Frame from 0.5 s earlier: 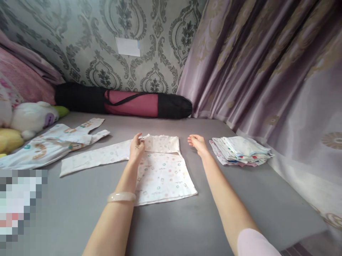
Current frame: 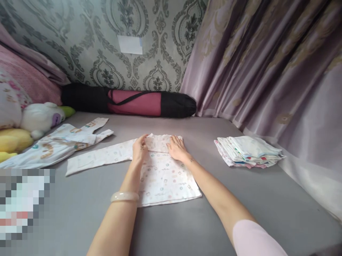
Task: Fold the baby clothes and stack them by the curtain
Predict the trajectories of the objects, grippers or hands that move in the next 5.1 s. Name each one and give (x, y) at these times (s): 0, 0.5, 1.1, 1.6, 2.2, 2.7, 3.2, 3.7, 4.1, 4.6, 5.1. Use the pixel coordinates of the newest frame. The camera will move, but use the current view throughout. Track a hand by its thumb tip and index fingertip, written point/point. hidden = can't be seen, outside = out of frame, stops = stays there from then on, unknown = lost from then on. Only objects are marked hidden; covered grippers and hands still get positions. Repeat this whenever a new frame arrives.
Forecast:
white patterned long-sleeved baby shirt: (163, 168) (162, 167) (162, 167) (162, 167) (162, 167) (162, 167) (159, 168) (153, 168) (155, 166) (154, 166) (159, 168)
left hand: (144, 144)/(148, 135) (156, 148)/(153, 141) (155, 147)/(149, 141) (153, 146)/(147, 141) (166, 170)/(164, 158) (100, 155)/(92, 153) (86, 158)/(75, 162) (76, 146)/(75, 152) (75, 133)/(71, 135) (120, 117)/(119, 121) (149, 122)/(151, 121)
right hand: (168, 144)/(170, 138) (166, 146)/(170, 138) (174, 145)/(178, 139) (177, 146)/(178, 138) (175, 176)/(171, 162) (199, 216)/(187, 203) (154, 153)/(149, 156) (137, 145)/(137, 140) (128, 151)/(135, 140) (125, 156)/(133, 140) (174, 130)/(161, 137)

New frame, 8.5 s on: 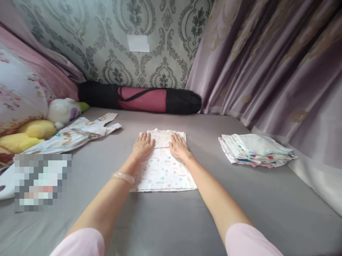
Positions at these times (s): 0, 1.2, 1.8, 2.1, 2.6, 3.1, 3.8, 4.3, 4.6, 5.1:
left hand: (153, 140)/(149, 134) (159, 137)/(159, 131) (157, 139)/(157, 132) (157, 141)/(155, 134) (160, 153)/(159, 143) (149, 166)/(148, 153) (134, 183)/(140, 168) (126, 194)/(135, 186) (129, 187)/(133, 185) (130, 184)/(136, 174)
right hand: (170, 142)/(172, 135) (170, 138)/(168, 132) (170, 139)/(168, 133) (169, 142)/(165, 135) (166, 152)/(162, 144) (170, 167)/(165, 156) (185, 195)/(177, 179) (201, 190)/(191, 186) (201, 183)/(192, 183) (199, 180)/(189, 176)

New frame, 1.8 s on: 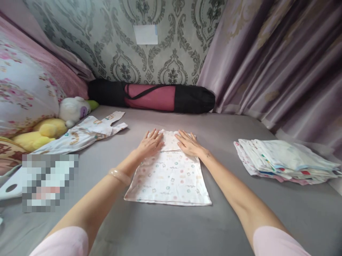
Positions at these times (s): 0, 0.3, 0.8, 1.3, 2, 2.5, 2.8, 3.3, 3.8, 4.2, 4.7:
white patterned long-sleeved baby shirt: (170, 166) (170, 166) (170, 166) (170, 166) (170, 166) (170, 166) (169, 167) (169, 165) (169, 173) (169, 190) (170, 161)
left hand: (164, 142)/(163, 134) (163, 144)/(162, 136) (166, 159)/(166, 146) (154, 173)/(153, 157) (137, 192)/(144, 174) (127, 207)/(137, 196) (131, 198)/(135, 195) (131, 195)/(138, 184) (124, 209)/(133, 204) (120, 227)/(126, 225) (141, 153)/(144, 152)
right hand: (178, 143)/(175, 135) (176, 146)/(173, 138) (173, 157)/(169, 148) (177, 177)/(172, 163) (193, 214)/(184, 192) (213, 210)/(201, 202) (214, 201)/(202, 199) (211, 197)/(198, 190) (218, 209)/(206, 207) (224, 231)/(213, 238) (202, 154)/(199, 151)

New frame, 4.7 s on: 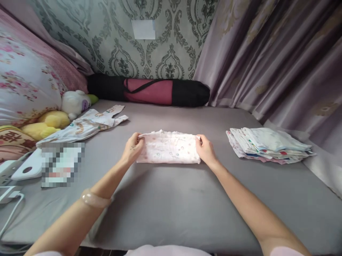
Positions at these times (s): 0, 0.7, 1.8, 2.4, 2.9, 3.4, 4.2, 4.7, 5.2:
left hand: (143, 139)/(145, 139) (146, 135)/(145, 136) (166, 144)/(166, 136) (167, 144)/(165, 136) (163, 142)/(158, 134) (159, 141)/(152, 133) (151, 141)/(147, 135) stops
right hand: (197, 139)/(194, 138) (194, 137)/(195, 137) (169, 145)/(166, 136) (169, 145)/(168, 136) (173, 144)/(173, 135) (179, 142)/(182, 133) (184, 141)/(188, 134) stops

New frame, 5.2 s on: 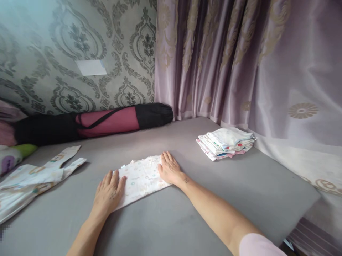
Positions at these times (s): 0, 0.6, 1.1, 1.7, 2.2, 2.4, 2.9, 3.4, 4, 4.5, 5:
white patterned long-sleeved baby shirt: (141, 179) (141, 179) (141, 179) (141, 179) (141, 179) (141, 179) (141, 179) (141, 179) (141, 179) (143, 176) (136, 157)
left hand: (122, 178)/(116, 172) (122, 179)/(117, 171) (122, 179)/(117, 172) (122, 178)/(116, 172) (128, 175)/(123, 166) (141, 176)/(140, 164) (139, 173)/(133, 164) (130, 173)/(122, 166) (119, 171)/(121, 169) (120, 170)/(120, 167) (103, 155)/(103, 152)
right hand: (159, 165)/(162, 154) (159, 165)/(162, 154) (159, 164)/(162, 154) (160, 165)/(163, 154) (152, 165)/(152, 153) (144, 173)/(141, 160) (147, 172)/(147, 159) (156, 164)/(159, 154) (164, 156)/(162, 154) (164, 155)/(161, 154) (167, 143)/(166, 140)

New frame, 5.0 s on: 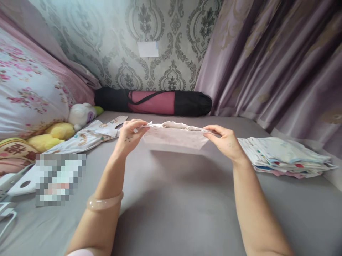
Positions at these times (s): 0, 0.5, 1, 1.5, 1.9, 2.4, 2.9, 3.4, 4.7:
white patterned long-sleeved baby shirt: (175, 137) (174, 156) (173, 156) (173, 156) (173, 156) (173, 156) (173, 156) (173, 156) (169, 157)
left hand: (148, 127)/(147, 125) (151, 143)/(154, 141) (171, 151)/(170, 144) (170, 149)/(168, 142) (168, 149)/(164, 142) (160, 146)/(155, 139) (150, 138)/(153, 141) (147, 139)/(149, 137) (156, 151)/(147, 154)
right hand: (205, 134)/(204, 130) (195, 149)/(188, 147) (177, 153)/(175, 142) (180, 151)/(179, 142) (182, 151)/(182, 143) (191, 148)/(194, 141) (171, 157)/(170, 147) (165, 158)/(164, 148) (200, 158)/(201, 157)

